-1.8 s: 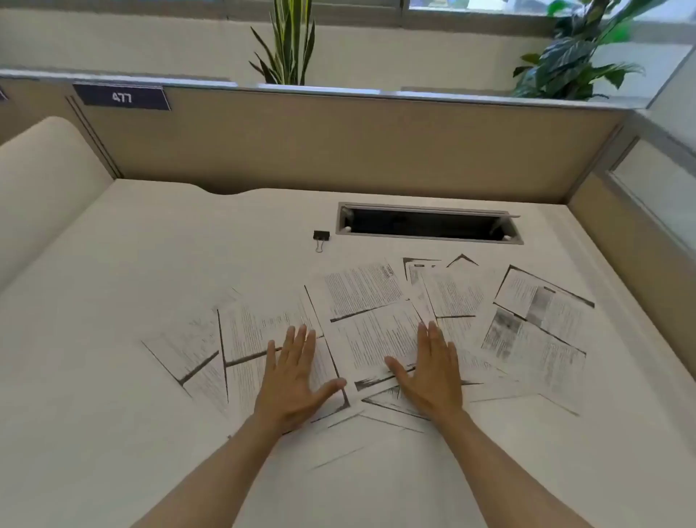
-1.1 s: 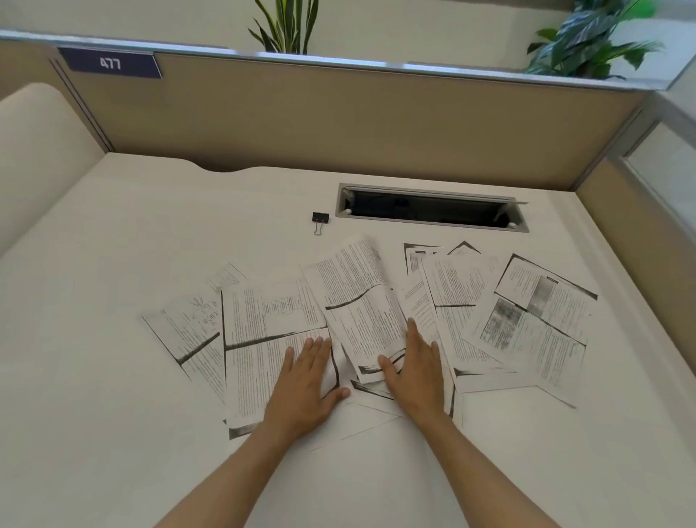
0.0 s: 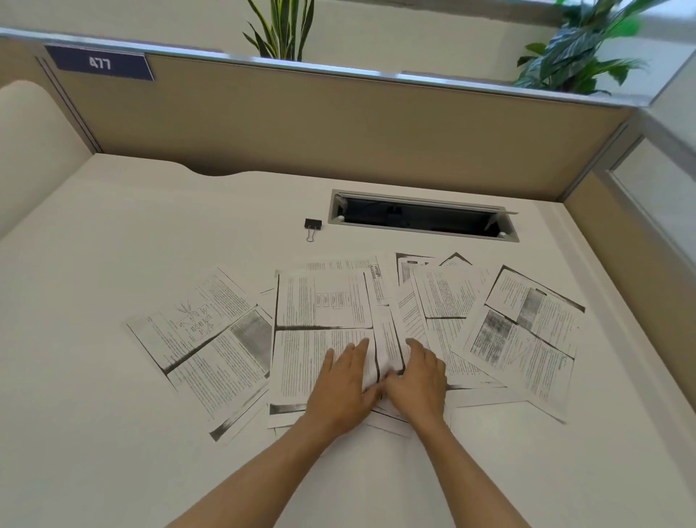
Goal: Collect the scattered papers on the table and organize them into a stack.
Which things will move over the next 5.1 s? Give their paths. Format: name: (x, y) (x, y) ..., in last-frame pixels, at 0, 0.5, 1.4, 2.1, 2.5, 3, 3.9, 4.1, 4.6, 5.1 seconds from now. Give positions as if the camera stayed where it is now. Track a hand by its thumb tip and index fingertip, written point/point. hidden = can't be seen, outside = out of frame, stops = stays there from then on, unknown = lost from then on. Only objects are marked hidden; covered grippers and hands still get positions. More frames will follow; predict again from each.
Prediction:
printed paper sheets: (332, 335) (329, 335) (333, 340) (337, 338) (348, 338) (349, 337) (373, 341) (373, 343) (375, 339) (358, 310)
left hand: (383, 378)/(363, 334) (384, 380)/(362, 337) (232, 362)/(176, 361) (225, 343)/(176, 313) (259, 255)/(226, 194) (318, 327)/(295, 289) (301, 346)/(239, 321) (298, 347)/(241, 319) (279, 271)/(263, 260) (311, 258)/(308, 255)
right hand: (390, 368)/(411, 339) (375, 336)/(394, 337) (398, 355)/(403, 332) (385, 353)/(397, 335) (396, 354)/(400, 338) (404, 341)/(391, 349) (412, 352)/(413, 343) (411, 352)/(414, 343) (412, 353)/(414, 342) (413, 365)/(405, 344)

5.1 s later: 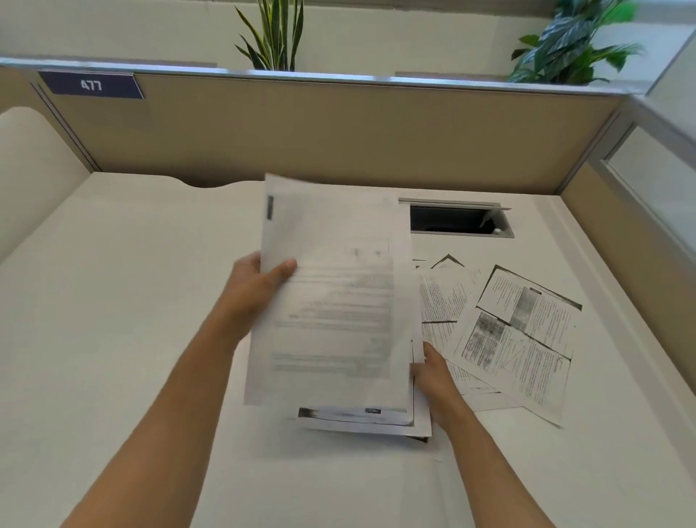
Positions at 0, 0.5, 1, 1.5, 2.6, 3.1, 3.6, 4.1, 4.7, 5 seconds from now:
printed paper sheets: (346, 316) (358, 354) (352, 296) (355, 293) (343, 324) (335, 360) (334, 361) (332, 358) (345, 359) (339, 361)
left hand: (294, 266)/(292, 263) (324, 322)/(311, 320) (322, 283)/(311, 265) (323, 280)/(292, 245) (314, 307)/(308, 297) (305, 342)/(301, 330) (307, 343)/(302, 331) (307, 343)/(302, 333) (301, 338)/(296, 332) (310, 345)/(298, 331)
right hand: (405, 368)/(397, 347) (396, 358)/(393, 342) (405, 312)/(403, 292) (396, 303)/(413, 272) (410, 337)/(445, 308) (420, 362)/(453, 324) (450, 363)/(457, 321) (381, 354)/(380, 314) (346, 378)/(365, 336) (330, 397)/(332, 356)

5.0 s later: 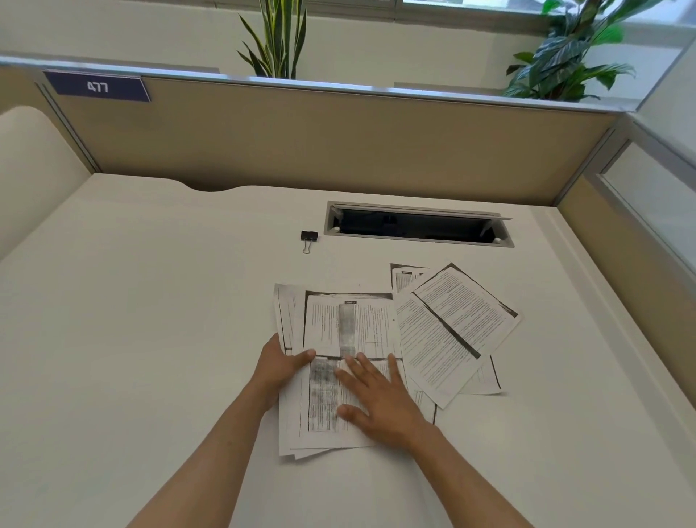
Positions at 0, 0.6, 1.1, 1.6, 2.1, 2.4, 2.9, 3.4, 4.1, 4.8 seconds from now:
printed paper sheets: (346, 367) (350, 368) (350, 368) (350, 367) (350, 368) (349, 367) (361, 362) (347, 378) stops
left hand: (317, 350)/(304, 336) (316, 352)/(302, 335) (317, 352)/(301, 336) (317, 353)/(301, 337) (315, 354)/(303, 337) (315, 353)/(305, 336) (289, 315)/(292, 330) (315, 353)/(303, 336) stops
right hand: (338, 402)/(338, 362) (440, 353)/(499, 344) (443, 354)/(472, 357) (423, 355)/(475, 346) (467, 337)/(472, 326) (521, 319)/(529, 303) (404, 378)/(409, 338) (410, 358)/(433, 354) (401, 357)/(401, 352) (487, 294)/(497, 275)

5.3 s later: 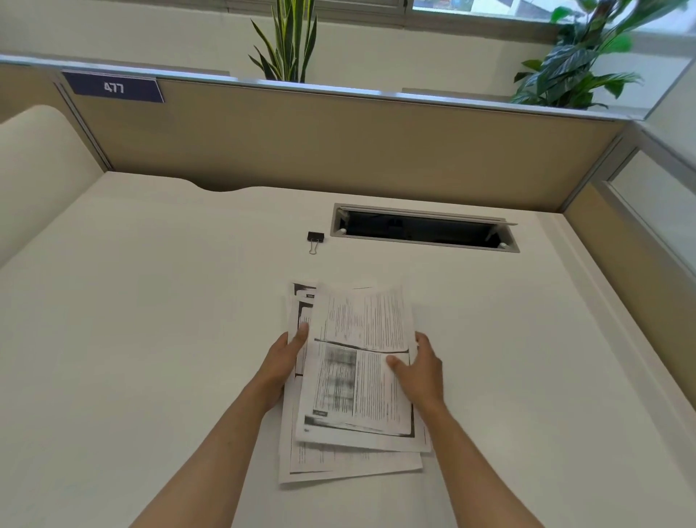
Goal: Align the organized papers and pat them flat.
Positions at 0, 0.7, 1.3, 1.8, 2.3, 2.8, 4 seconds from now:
printed paper sheets: (357, 372) (362, 312) (372, 293) (372, 287) (366, 276) (358, 304) (379, 306)
left hand: (311, 321)/(311, 328) (335, 316)/(322, 283) (344, 276)/(312, 239) (337, 272)/(315, 244) (337, 287)/(332, 275) (338, 315)/(322, 303) (320, 312)/(308, 294)
right hand: (388, 356)/(408, 335) (402, 322)/(403, 306) (411, 299)/(435, 269) (414, 296)/(428, 279) (415, 315)/(427, 305) (401, 347)/(406, 325) (432, 333)/(442, 307)

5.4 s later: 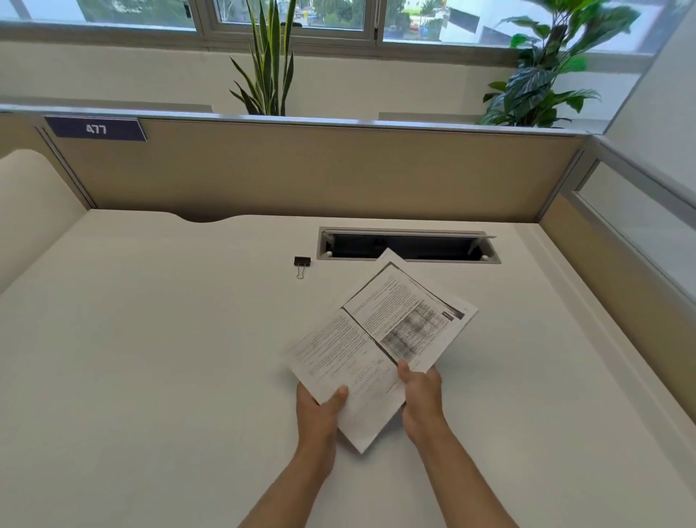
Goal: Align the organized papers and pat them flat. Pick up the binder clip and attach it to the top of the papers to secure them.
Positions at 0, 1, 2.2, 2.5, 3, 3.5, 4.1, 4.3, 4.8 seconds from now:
printed paper sheets: (378, 344) (365, 303) (351, 346) (332, 318) (367, 316) (368, 306) (364, 340) (364, 357) (361, 363)
left hand: (346, 389)/(324, 368) (322, 317)/(309, 299) (323, 336)/(322, 322) (308, 323)/(296, 309) (298, 322)/(292, 309) (301, 303)/(288, 288) (304, 325)/(298, 310) (306, 347)/(297, 331) (309, 343)/(279, 307)
right hand: (399, 365)/(403, 347) (399, 329)/(408, 298) (395, 359)/(385, 341) (401, 353)/(400, 351) (412, 342)/(416, 320) (419, 316)/(425, 297) (412, 347)/(419, 328) (409, 354)/(419, 336) (415, 345)/(440, 325)

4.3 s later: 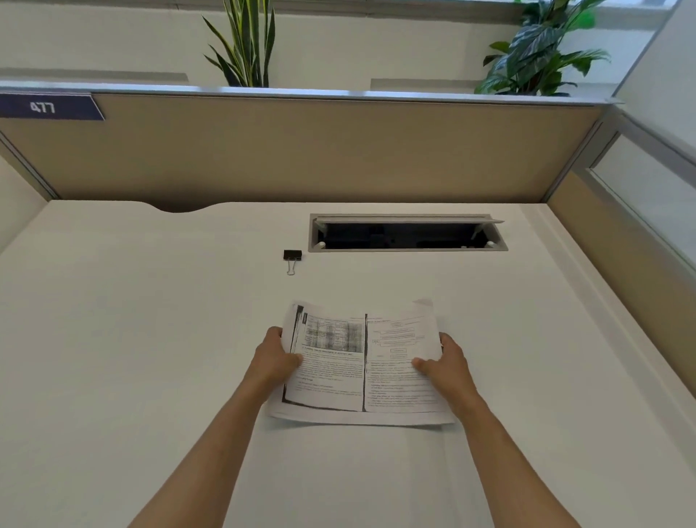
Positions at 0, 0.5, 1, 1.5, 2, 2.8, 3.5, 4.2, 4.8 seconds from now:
black binder clip: (293, 257) (293, 257) (293, 257) (313, 269) (340, 283) (351, 330) (362, 337) (359, 336) (351, 339)
left hand: (299, 356)/(289, 338) (303, 351)/(268, 311) (310, 262)/(300, 245) (294, 264)/(303, 257) (345, 284)/(336, 275) (348, 331)/(359, 344) (346, 351)/(358, 353) (348, 348)/(356, 351) (343, 345)/(343, 354)
right hand: (413, 360)/(423, 338) (419, 348)/(446, 325) (359, 332)/(368, 310) (358, 334)/(367, 314) (359, 321)/(377, 296) (355, 353)/(348, 349) (353, 353)/(347, 358) (356, 348)/(356, 359) (349, 353)/(352, 364)

